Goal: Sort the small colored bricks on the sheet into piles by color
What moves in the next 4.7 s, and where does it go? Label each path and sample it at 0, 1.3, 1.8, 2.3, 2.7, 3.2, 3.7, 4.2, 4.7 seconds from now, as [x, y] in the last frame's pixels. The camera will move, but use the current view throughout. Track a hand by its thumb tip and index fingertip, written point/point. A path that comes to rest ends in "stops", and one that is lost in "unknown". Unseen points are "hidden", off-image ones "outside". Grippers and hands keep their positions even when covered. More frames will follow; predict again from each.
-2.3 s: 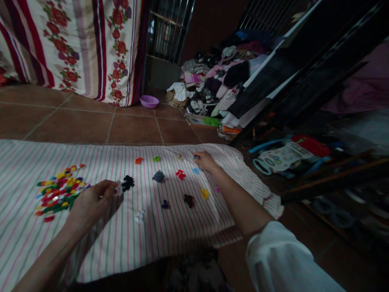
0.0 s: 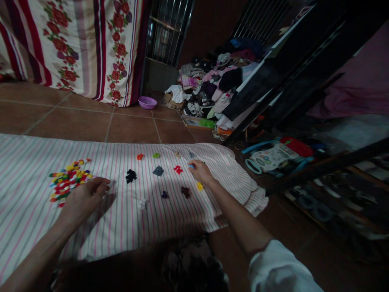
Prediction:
left hand: [105, 182]/[107, 186] [110, 182]/[112, 185] [103, 183]/[107, 184] [92, 200]/[97, 201] [85, 214]/[89, 219] [89, 211]/[91, 216] [89, 210]/[92, 213] [89, 213]/[92, 220] [91, 227]/[89, 243]
right hand: [190, 168]/[188, 166] [189, 168]/[187, 164] [207, 169]/[204, 165] [214, 202]/[211, 197] [213, 195]/[212, 189] [209, 182]/[207, 181] [212, 184]/[208, 178] [178, 192]/[172, 188] [162, 198]/[157, 196]

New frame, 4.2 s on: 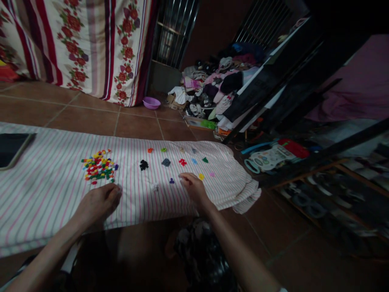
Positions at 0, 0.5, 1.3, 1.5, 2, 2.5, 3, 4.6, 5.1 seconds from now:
small purple brick: [116, 167] [116, 167] [116, 167] [116, 167] [116, 167] [116, 167] [118, 172] [173, 183] [172, 182]
left hand: [118, 188]/[118, 195] [120, 197]/[119, 209] [111, 187]/[113, 189] [105, 183]/[108, 185] [69, 171]/[75, 173] [73, 173]/[79, 175] [81, 173]/[85, 175] unknown
right hand: [184, 179]/[178, 176] [171, 183]/[166, 183] [178, 179]/[173, 175] [179, 178]/[174, 173] [128, 173]/[120, 172] [120, 172]/[115, 172] [120, 175]/[116, 171] [176, 183]/[172, 181] [173, 184]/[170, 183]

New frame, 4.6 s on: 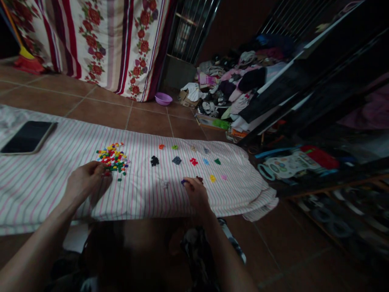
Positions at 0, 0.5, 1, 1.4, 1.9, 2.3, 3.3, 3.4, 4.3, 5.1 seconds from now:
right hand: [186, 183]/[182, 180] [183, 183]/[179, 182] [181, 184]/[178, 181] [180, 184]/[178, 183] [180, 184]/[179, 184] [179, 185]/[179, 182] [184, 188]/[179, 182] [184, 186]/[179, 183] [181, 184]/[178, 182] [170, 177]/[165, 175]

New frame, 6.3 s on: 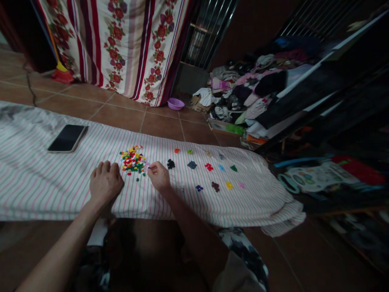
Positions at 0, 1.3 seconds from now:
small purple brick: [147, 167] [202, 187]
right hand: [150, 170]/[148, 169] [205, 188]/[198, 185]

